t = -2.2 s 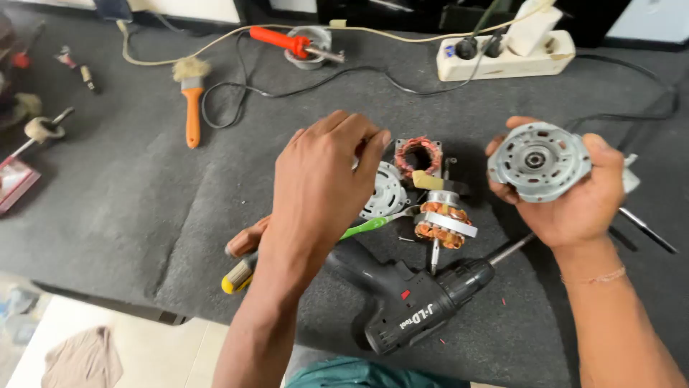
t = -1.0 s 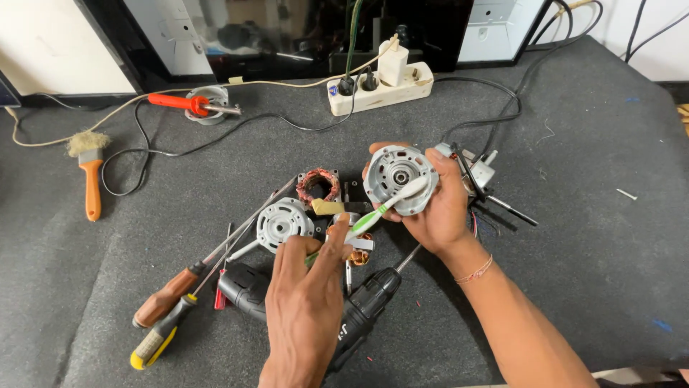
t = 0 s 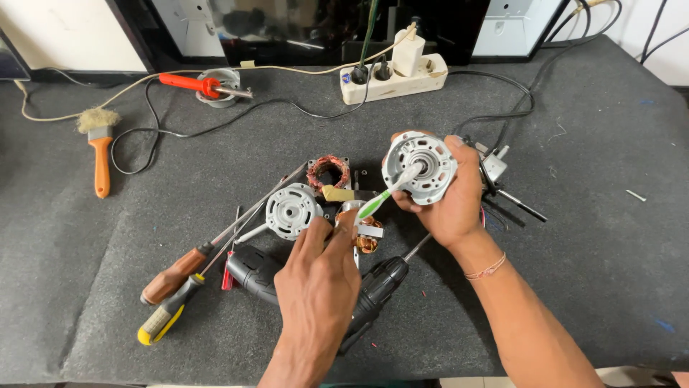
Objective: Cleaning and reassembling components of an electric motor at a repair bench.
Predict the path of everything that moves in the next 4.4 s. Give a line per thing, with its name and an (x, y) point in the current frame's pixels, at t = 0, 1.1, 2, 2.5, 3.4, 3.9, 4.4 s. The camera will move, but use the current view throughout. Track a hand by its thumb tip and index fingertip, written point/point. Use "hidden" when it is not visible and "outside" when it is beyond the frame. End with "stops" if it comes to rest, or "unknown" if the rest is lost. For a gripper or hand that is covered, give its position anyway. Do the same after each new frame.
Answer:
silver motor end cover: (420, 167) (416, 169) (411, 172) (404, 181) (390, 189) stops
green and white toothbrush: (372, 206) (386, 221) (378, 232) (367, 208) (365, 241) (356, 236) (353, 234)
left hand: (351, 227)/(348, 224) (364, 258)/(368, 227) (366, 271)/(358, 247) (347, 257)/(349, 214) (354, 281)/(345, 249) (341, 285)/(333, 249) (332, 290)/(331, 245)
right hand: (454, 141)/(396, 137) (454, 142)/(395, 140) (444, 146)/(393, 142) (438, 151)/(380, 151) (407, 188)/(367, 161) (397, 193)/(359, 169) (403, 191)/(364, 167)

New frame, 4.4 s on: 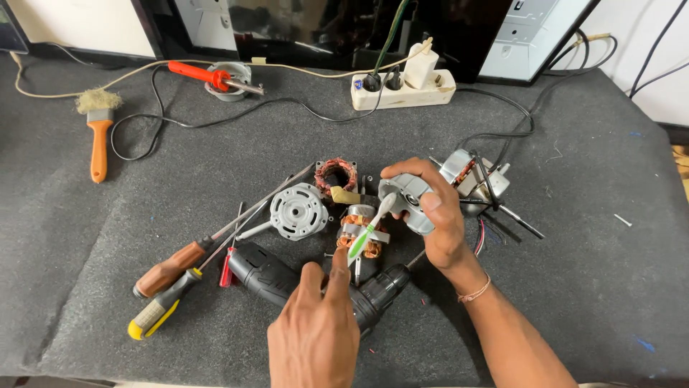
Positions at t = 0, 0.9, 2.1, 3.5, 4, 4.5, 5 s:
silver motor end cover: (408, 202) (415, 175) (395, 199) (402, 168) (420, 162) (411, 159) (409, 167)
green and white toothbrush: (362, 240) (338, 237) (377, 233) (377, 222) (373, 221) (397, 217) (404, 214)
left hand: (338, 295)/(340, 250) (323, 281)/(318, 259) (362, 272)/(354, 250) (359, 280)/(356, 222) (355, 280)/(350, 222) (370, 263)/(373, 209) (368, 258)/(379, 203)
right hand: (425, 201)/(384, 175) (444, 176)/(425, 143) (436, 169)/(394, 191) (451, 159)/(394, 142) (466, 156)/(416, 135) (454, 158)/(407, 136) (439, 173)/(398, 146)

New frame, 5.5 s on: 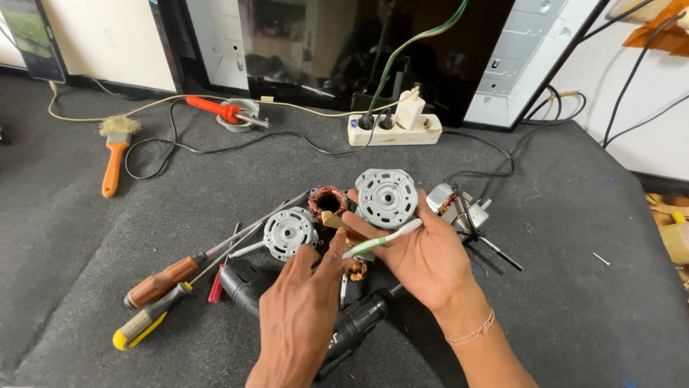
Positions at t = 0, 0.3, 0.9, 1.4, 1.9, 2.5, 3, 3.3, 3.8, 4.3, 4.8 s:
silver motor end cover: (386, 197) (388, 193) (395, 190) (368, 191) (373, 185) (389, 177) (390, 175) (388, 174) (398, 172) (395, 170) (368, 181)
green and white toothbrush: (365, 247) (342, 242) (339, 237) (341, 242) (327, 229) (329, 234) (324, 234) (328, 232) (364, 254) (380, 268) (333, 237)
left hand: (350, 266)/(342, 230) (311, 260)/(320, 229) (311, 251)/(319, 224) (323, 263)/(323, 246) (314, 252)/(313, 248) (317, 258)/(317, 261) (316, 260)/(315, 267) (328, 262)/(327, 278) (370, 292)/(375, 305) (380, 303)/(369, 317) (335, 267)/(330, 276)
right hand: (421, 192)/(376, 180) (423, 191)/(380, 178) (427, 193)/(390, 173) (414, 187)/(379, 205) (406, 200)/(393, 190) (421, 197)/(401, 184) (421, 199)/(403, 187) (417, 201)/(396, 187) (423, 200)/(403, 193) (426, 197)/(401, 196) (388, 211)/(363, 197)

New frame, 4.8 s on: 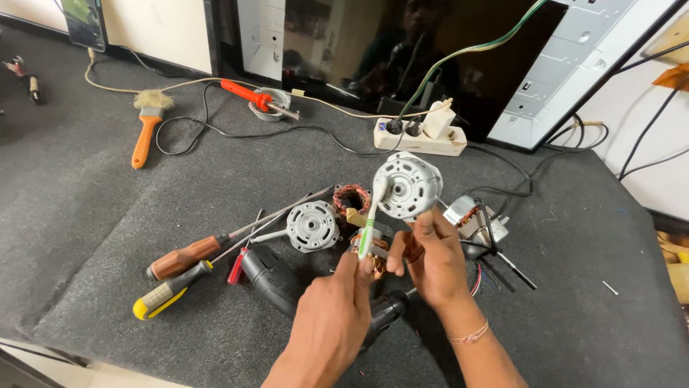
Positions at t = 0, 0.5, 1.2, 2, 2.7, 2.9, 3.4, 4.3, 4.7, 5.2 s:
silver motor end cover: (407, 186) (393, 198) (395, 197) (400, 195) (406, 206) (402, 210) (410, 207) (378, 214) (375, 214) (384, 217)
green and white toothbrush: (366, 237) (357, 238) (363, 252) (343, 246) (357, 263) (369, 258) (383, 273) (340, 247) (345, 255) (332, 255)
left hand: (367, 266)/(358, 274) (357, 265)/(344, 282) (359, 284)/(347, 298) (338, 274)/(326, 294) (345, 290)/(334, 308) (355, 282)/(343, 295) (363, 290)/(349, 307) (334, 270)/(320, 300) (344, 282)/(334, 315) (330, 277)/(340, 305)
right hand: (425, 217)/(399, 201) (413, 224)/(389, 224) (413, 226)/(396, 229) (421, 219)/(395, 211) (446, 211)/(415, 219) (443, 211)/(409, 220) (448, 216)/(424, 218) (396, 236)/(377, 217) (395, 242)/(374, 216) (420, 233)/(389, 221)

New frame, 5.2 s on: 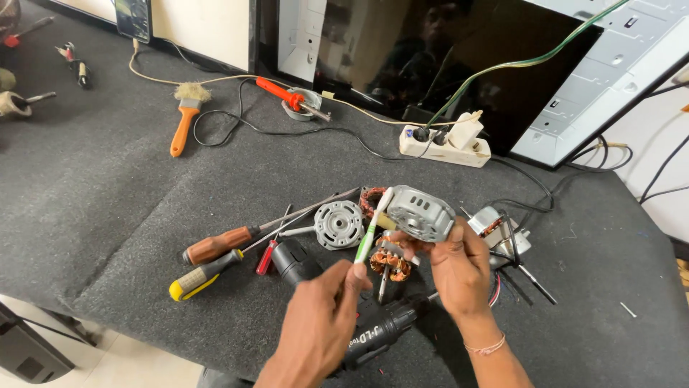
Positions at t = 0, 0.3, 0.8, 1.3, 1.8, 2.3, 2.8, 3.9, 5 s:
silver motor end cover: (420, 213) (445, 207) (441, 220) (441, 221) (469, 191) (463, 191) (461, 193) (450, 203) (469, 202)
green and white toothbrush: (365, 247) (386, 249) (389, 239) (386, 260) (238, 230) (252, 224) (277, 236) (270, 237) (311, 209)
left hand: (364, 267)/(368, 296) (382, 279)/(385, 292) (381, 262)/(362, 283) (379, 287)/(364, 299) (233, 247)/(225, 266) (252, 236)/(236, 240) (266, 253)/(254, 247) (277, 263)/(268, 259) (352, 230)/(351, 224)
right hand: (455, 231)/(425, 218) (484, 211)/(453, 209) (469, 221)/(443, 226) (466, 219)/(442, 224) (491, 201)/(469, 187) (482, 201)/(471, 198) (481, 209)/(464, 191) (481, 197)/(461, 204) (498, 197)/(481, 205)

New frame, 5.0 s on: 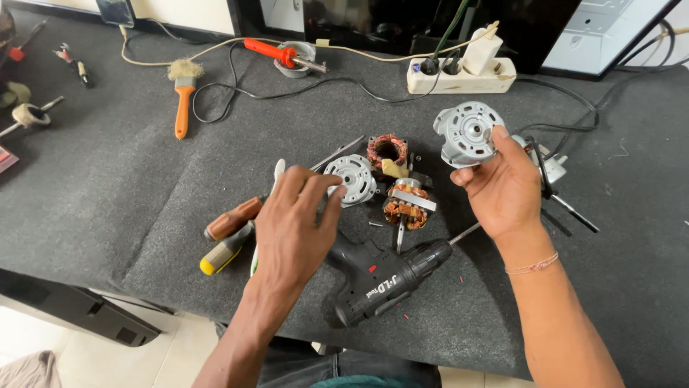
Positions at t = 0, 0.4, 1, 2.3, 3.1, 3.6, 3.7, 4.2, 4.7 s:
silver motor end cover: (469, 134) (480, 125) (493, 118) (482, 136) (475, 144) (472, 145) (472, 146) (463, 141) (448, 135)
flat blade with tape-wrapped handle: (407, 174) (410, 177) (410, 102) (438, 151) (439, 149) (439, 147) (439, 147) (434, 148) (418, 126)
left hand: (342, 187)/(340, 181) (397, 174)/(398, 160) (401, 104)/(400, 104) (439, 149)/(435, 143) (436, 142)/(421, 148) (435, 143)/(422, 144) (435, 144)/(421, 145) (430, 144)/(419, 144) (418, 126)/(411, 127)
right hand: (502, 121)/(483, 135) (509, 126)/(489, 115) (502, 126)/(493, 120) (484, 134)/(479, 104) (479, 139)/(470, 115) (474, 141)/(467, 116) (474, 143)/(467, 116) (486, 133)/(472, 113) (465, 127)/(444, 100)

